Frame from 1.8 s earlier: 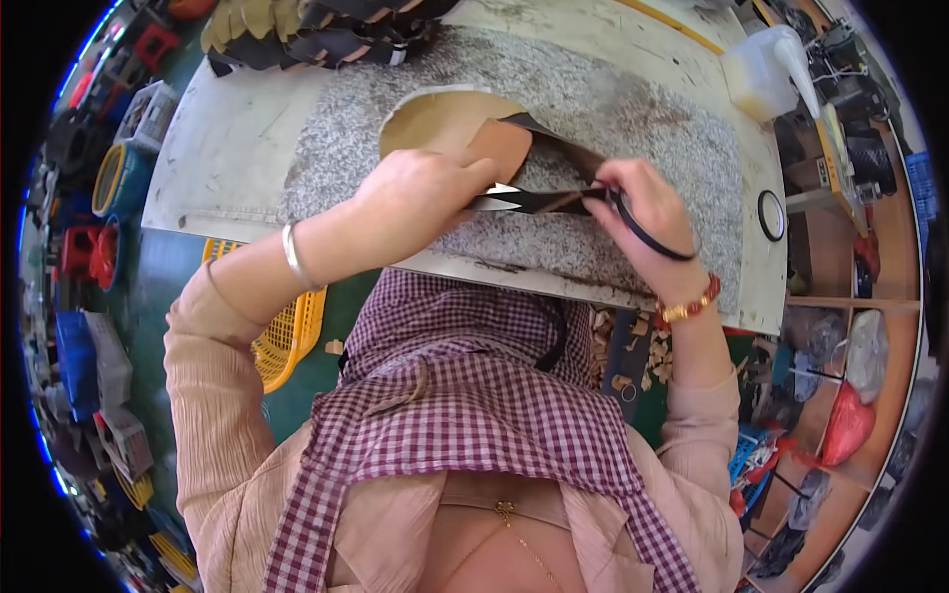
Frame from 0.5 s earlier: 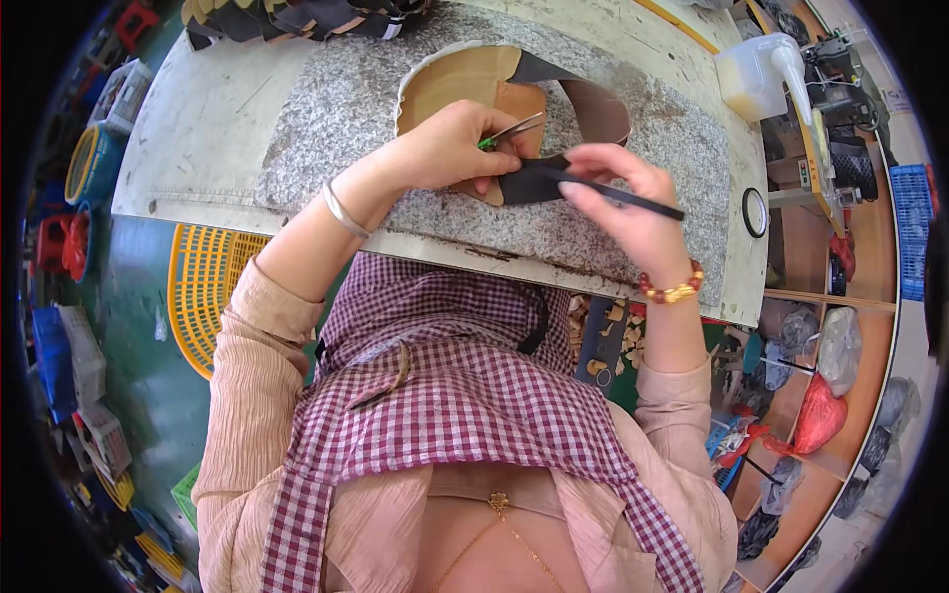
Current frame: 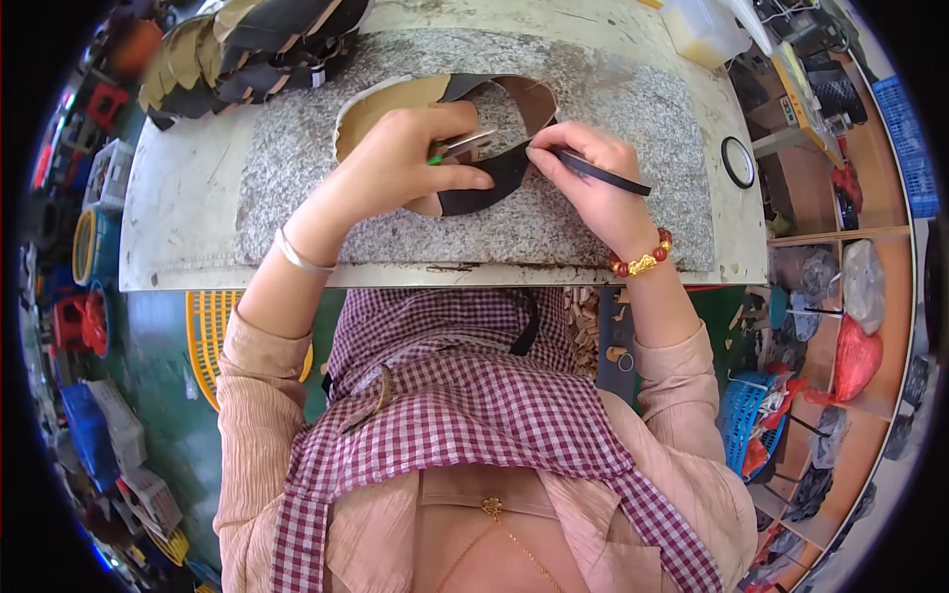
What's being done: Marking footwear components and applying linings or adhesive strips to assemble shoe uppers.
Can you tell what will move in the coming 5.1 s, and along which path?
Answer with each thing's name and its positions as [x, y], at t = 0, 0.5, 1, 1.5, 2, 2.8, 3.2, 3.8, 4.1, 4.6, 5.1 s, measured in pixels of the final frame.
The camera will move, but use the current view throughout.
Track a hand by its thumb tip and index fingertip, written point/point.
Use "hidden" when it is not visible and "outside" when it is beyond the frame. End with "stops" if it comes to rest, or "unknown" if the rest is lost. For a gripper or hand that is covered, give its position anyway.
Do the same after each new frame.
tan and black shoe upper: [445, 136] [451, 133] [473, 153] [576, 154] [560, 164] [552, 162] [548, 167] [542, 167] [543, 181] [531, 175] [492, 97]
green thread snips: [460, 145] [488, 155] [549, 112] [513, 179] [531, 217] [533, 194] [528, 204] [558, 181] [559, 177] [558, 164] hidden
black tape roll: [603, 173] [639, 160] [645, 157] [625, 261] [570, 303] [604, 279] [626, 240] [647, 244] [654, 252] [674, 250] hidden
left hand: [468, 164]/[475, 155] [486, 180]/[495, 168] [538, 139]/[546, 134] [455, 157]/[479, 157] [466, 229]/[476, 205] [491, 208]/[517, 190] [486, 226]/[505, 212] [514, 210]/[518, 199] [530, 184]/[550, 175] [525, 170]/[542, 146] [459, 34]/[452, 26]
right hand: [538, 159]/[537, 150] [578, 145]/[581, 137] [586, 122]/[590, 115] [566, 219]/[567, 205] [522, 231]/[527, 224] [558, 222]/[566, 213] [575, 210]/[578, 201] [620, 205]/[600, 165] [632, 218]/[612, 157] [664, 218]/[644, 169] [595, 402]/[592, 396]

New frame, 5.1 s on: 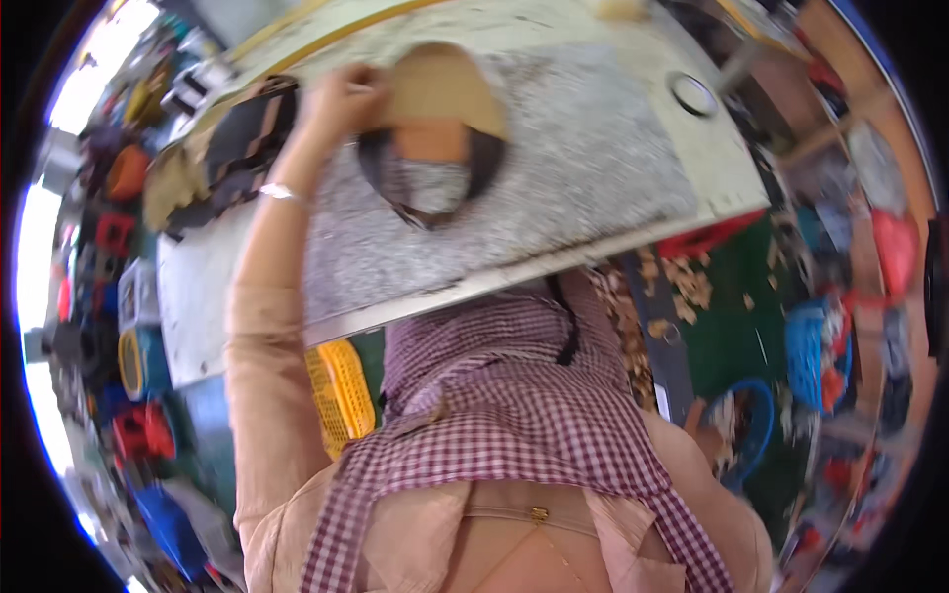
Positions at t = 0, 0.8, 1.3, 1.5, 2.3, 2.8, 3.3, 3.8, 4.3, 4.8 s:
left hand: [381, 93]/[375, 88] [662, 107]/[691, 85] [706, 187]/[727, 171] [689, 175]/[711, 159] [680, 174]/[701, 150] [785, 345]/[788, 329] [730, 394]/[732, 385] [711, 401]/[724, 395] [726, 407]/[728, 407] [725, 420]/[728, 423]
right hand: [631, 378]/[626, 373] [597, 425]/[598, 423] [629, 422]/[623, 424] [640, 446]/[633, 446] [708, 494]/[704, 491] [703, 542]/[696, 540] [725, 475]/[719, 476] [694, 437]/[685, 443] [733, 431]/[722, 429] [728, 430]/[723, 429]

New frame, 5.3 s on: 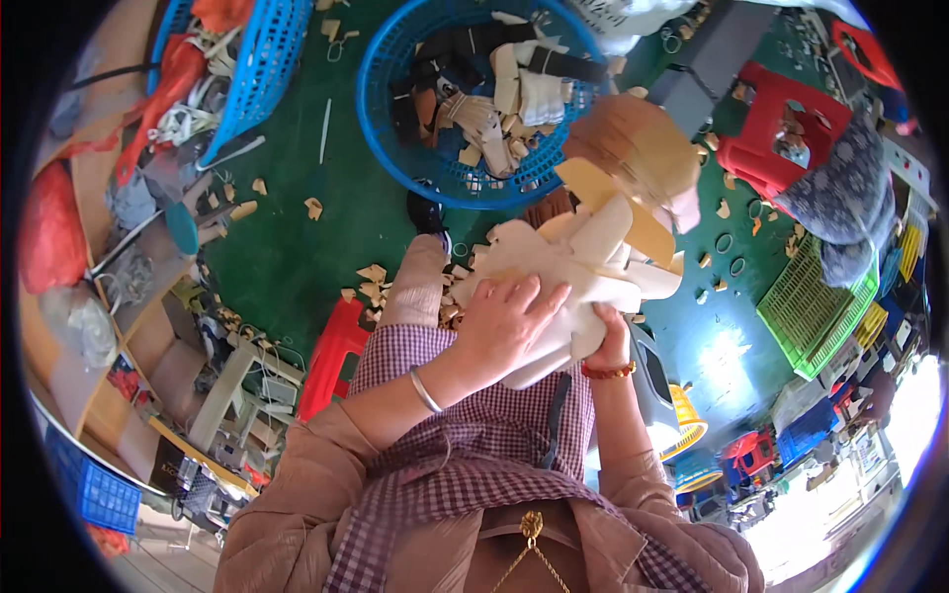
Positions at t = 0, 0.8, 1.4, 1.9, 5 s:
bundle of cream adhesive linings: [571, 282] [608, 515] [557, 575] [461, 570] hidden
left hand: [545, 328]/[562, 273] [581, 544]/[607, 504] [561, 589]/[573, 574] [478, 578]/[480, 567] outside
right hand: [600, 312]/[587, 279] [608, 521]/[614, 484] [536, 576]/[548, 563] [448, 573]/[449, 563] outside

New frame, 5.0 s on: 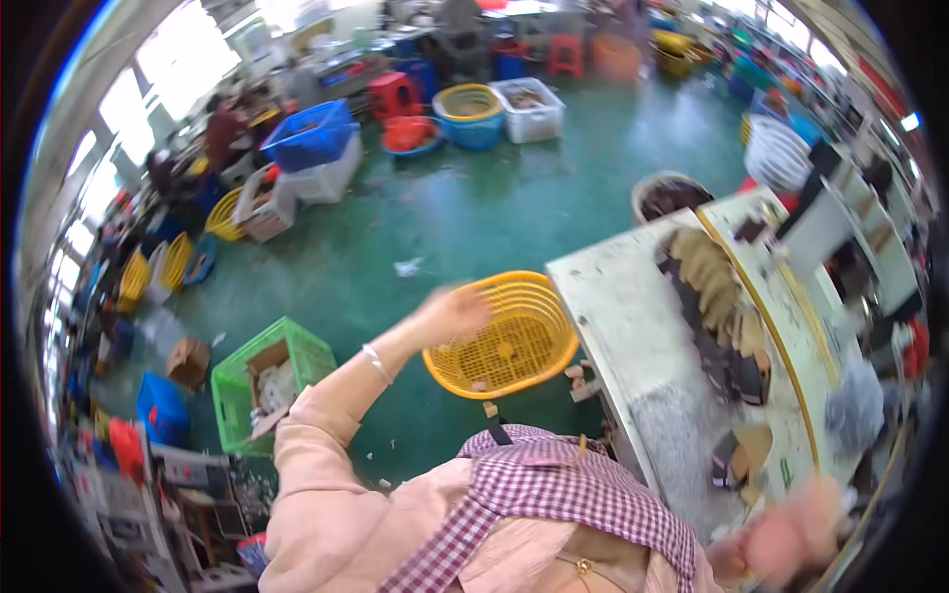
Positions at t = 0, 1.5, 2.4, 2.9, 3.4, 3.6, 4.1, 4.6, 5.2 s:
white adhesive lining strip: hidden [744, 514] [736, 507] [745, 510] [741, 514] [734, 516] [737, 513] [757, 457] [713, 476]
left hand: [405, 589]/[424, 584] [714, 525]/[723, 523] [728, 505]/[743, 505] [736, 513]/[751, 509] [729, 516]/[745, 512] [724, 514]/[735, 510] [731, 505]/[734, 507] [746, 451]/[753, 448] [708, 445]/[712, 430]
right hand: [767, 556]/[802, 525] [762, 520]/[761, 517] [729, 514]/[730, 506] [740, 519]/[740, 512] [738, 524]/[737, 518] [734, 525]/[733, 521] [736, 525]/[737, 524] [673, 591]/[674, 590] [746, 538]/[752, 530]

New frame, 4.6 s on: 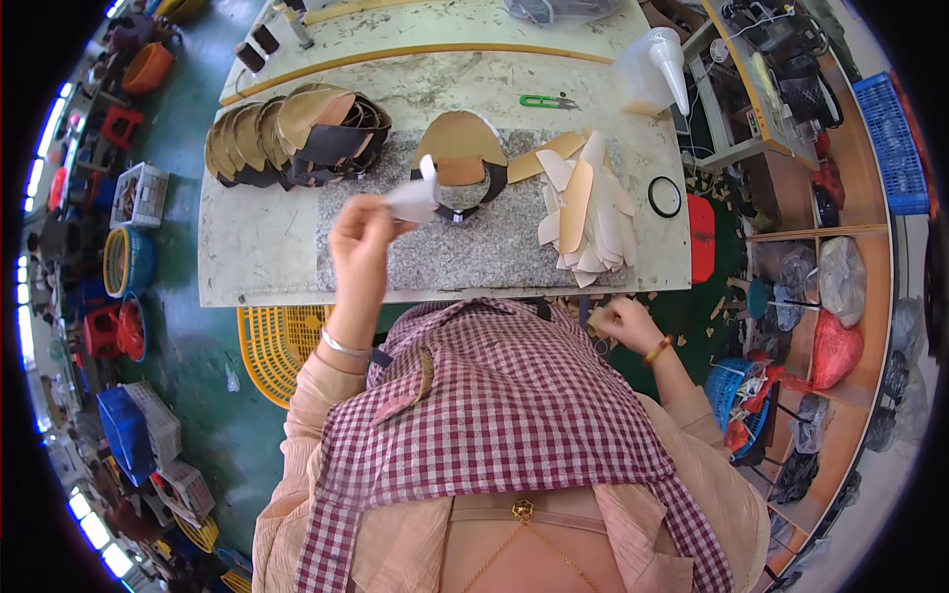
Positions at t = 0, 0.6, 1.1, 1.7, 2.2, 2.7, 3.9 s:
tan and black shoe upper: [460, 163] [460, 163] [460, 163] [466, 177] [467, 192] [466, 190] [494, 212]
white adhesive lining strip: [414, 196] [473, 215] [527, 220] [559, 235] [536, 200] [492, 221] [507, 216]
left hand: [389, 215]/[389, 203] [421, 213]/[413, 194] [501, 240]/[507, 231] [451, 195]/[453, 176] [440, 190]/[455, 170] [450, 183]/[473, 175] [483, 203]/[497, 212]
right hand: [604, 320]/[605, 316] [572, 230]/[571, 213] [541, 228]/[520, 232] [563, 233]/[564, 214] [542, 195]/[548, 188] [499, 216]/[503, 212] [522, 230]/[530, 246]

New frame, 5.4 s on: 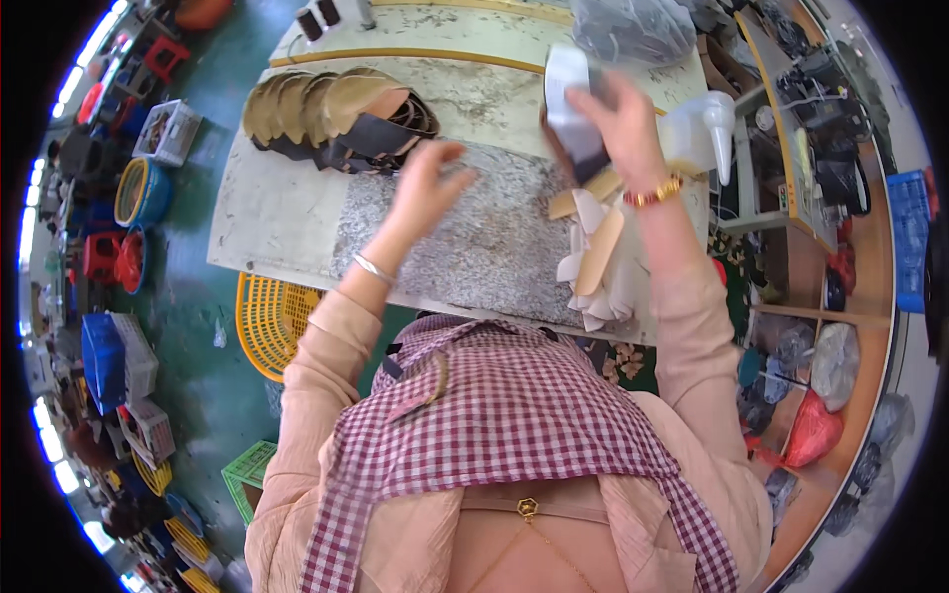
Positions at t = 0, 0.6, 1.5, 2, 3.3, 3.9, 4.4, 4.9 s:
tan and black shoe upper: [578, 126] [577, 98] stops
white adhesive lining strip: [568, 92] [565, 124] stops
tan and black shoe upper: [374, 116] [464, 121] [485, 205] [485, 205] [485, 205] [485, 205] [489, 231] [519, 224]
white adhesive lining strip: hidden hidden [556, 254] [554, 278] [490, 221] [581, 275] [594, 242] [528, 260]
left hand: [467, 177]/[460, 152] [466, 161]/[465, 151] [533, 266]/[561, 258] [530, 289]/[546, 269] [437, 220]/[444, 209] [449, 242]/[447, 221] [469, 215]/[486, 196] [483, 204]/[517, 210]
right hand: [570, 99]/[575, 85] [607, 219]/[613, 217] [566, 275]/[556, 265] [560, 286]/[551, 276] [605, 353]/[606, 356] [583, 276]/[585, 264] [585, 242]/[589, 237] [532, 252]/[534, 249]

